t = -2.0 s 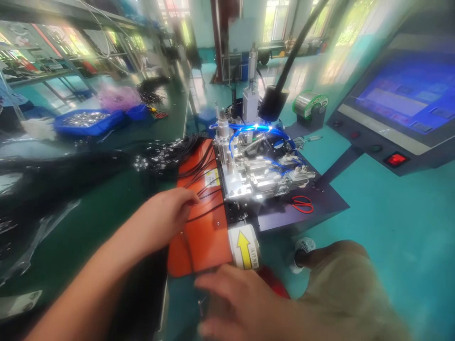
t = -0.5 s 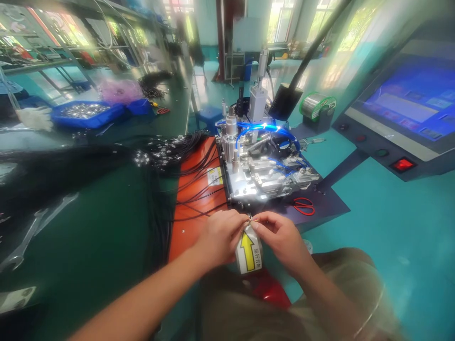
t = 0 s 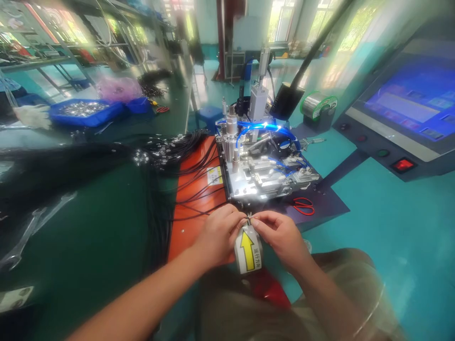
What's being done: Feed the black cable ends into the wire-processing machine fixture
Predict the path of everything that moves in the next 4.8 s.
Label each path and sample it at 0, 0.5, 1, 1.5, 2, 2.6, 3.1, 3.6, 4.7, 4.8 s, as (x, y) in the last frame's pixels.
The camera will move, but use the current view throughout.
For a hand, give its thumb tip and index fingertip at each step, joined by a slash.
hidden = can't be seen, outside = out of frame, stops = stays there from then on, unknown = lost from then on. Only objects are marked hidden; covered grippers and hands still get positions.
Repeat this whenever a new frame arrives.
red-handled scissors: (302, 206) (302, 206) (302, 206) (300, 205) (303, 212) (286, 235) (273, 239) (271, 238) (269, 234) (273, 227)
right hand: (251, 219)/(249, 222) (255, 221)/(252, 220) (259, 211)/(260, 221) (307, 208)/(299, 204) (313, 216)/(308, 214) (283, 237)/(282, 228) (273, 237)/(274, 239) (271, 237)/(273, 238) (271, 234)/(272, 238) (276, 228)/(275, 227)

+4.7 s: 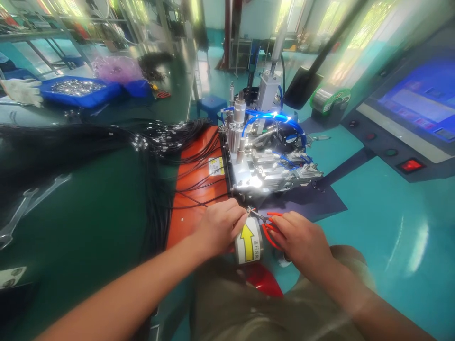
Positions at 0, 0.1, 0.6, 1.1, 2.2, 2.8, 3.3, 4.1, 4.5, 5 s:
red-handled scissors: (269, 226) (274, 220) (297, 207) hidden (296, 202) stops
right hand: (271, 227)/(272, 231) (277, 222)/(275, 220) (300, 207)/(293, 205) (285, 205)/(282, 204) (254, 209)/(253, 215) (252, 209)/(248, 211) (254, 211)/(252, 216) (257, 220)/(257, 214) (254, 215)/(254, 216) (253, 212)/(252, 215)

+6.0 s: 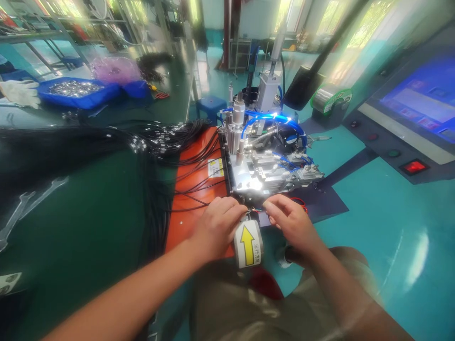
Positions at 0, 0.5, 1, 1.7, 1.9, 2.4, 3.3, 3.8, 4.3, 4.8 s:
right hand: (266, 204)/(267, 213) (261, 207)/(262, 216) (258, 208)/(260, 215) (255, 209)/(257, 212) (253, 207)/(254, 211) (252, 208)/(253, 212) (260, 204)/(262, 214) (256, 204)/(257, 213) stops

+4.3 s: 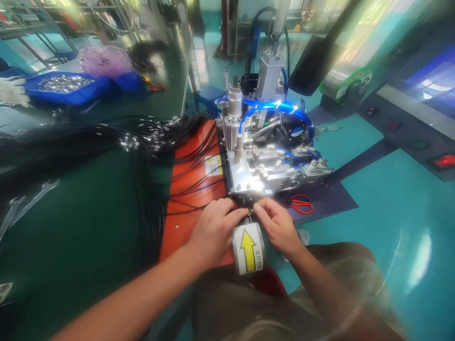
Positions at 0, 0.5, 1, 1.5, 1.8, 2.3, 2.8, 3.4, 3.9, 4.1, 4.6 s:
right hand: (256, 205)/(256, 216) (256, 206)/(256, 216) (256, 205)/(256, 215) (255, 206)/(256, 215) (254, 205)/(256, 215) (254, 215)/(251, 222) (256, 211)/(258, 221) (259, 206)/(257, 212) (253, 209)/(252, 214) stops

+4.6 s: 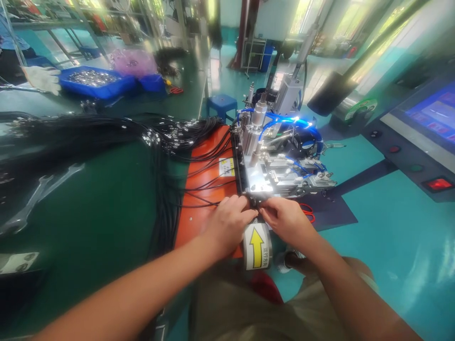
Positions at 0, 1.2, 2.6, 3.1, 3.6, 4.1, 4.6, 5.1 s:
thin black cable: (259, 212) (260, 212) (253, 210) (241, 207) (209, 191) stops
left hand: (248, 217)/(256, 215) (250, 217)/(257, 216) (244, 216)/(250, 219) (236, 218)/(239, 222) (237, 221)/(241, 225) (167, 192)/(143, 199) (173, 207)/(157, 202) (172, 213)/(163, 207)
right hand: (263, 210)/(260, 214) (267, 210)/(262, 213) (264, 208)/(266, 217) (264, 206)/(265, 216) (243, 266)/(245, 274) (239, 262)/(241, 271) (221, 274)/(215, 274) (167, 297)/(167, 294)

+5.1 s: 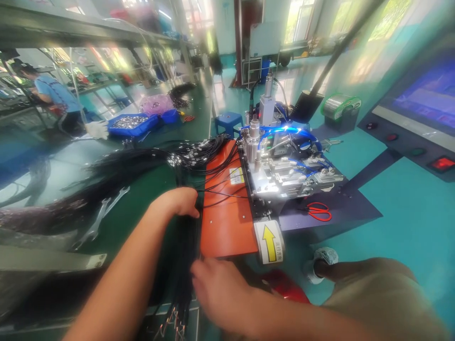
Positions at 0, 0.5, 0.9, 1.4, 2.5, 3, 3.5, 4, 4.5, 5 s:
thin black cable: (198, 237) (200, 236) (200, 234) (235, 225) (279, 221) stops
left hand: (197, 217)/(189, 213) (197, 213)/(199, 212) (197, 212)/(203, 206) (227, 219)/(235, 218) (272, 223)/(278, 218) (271, 222)/(276, 222) stops
right hand: (199, 283)/(198, 281) (195, 289)/(196, 279) (199, 289)/(194, 278) (250, 235)/(242, 233) (283, 225)/(284, 226) (292, 228)/(287, 227) (293, 229)/(287, 229) stops

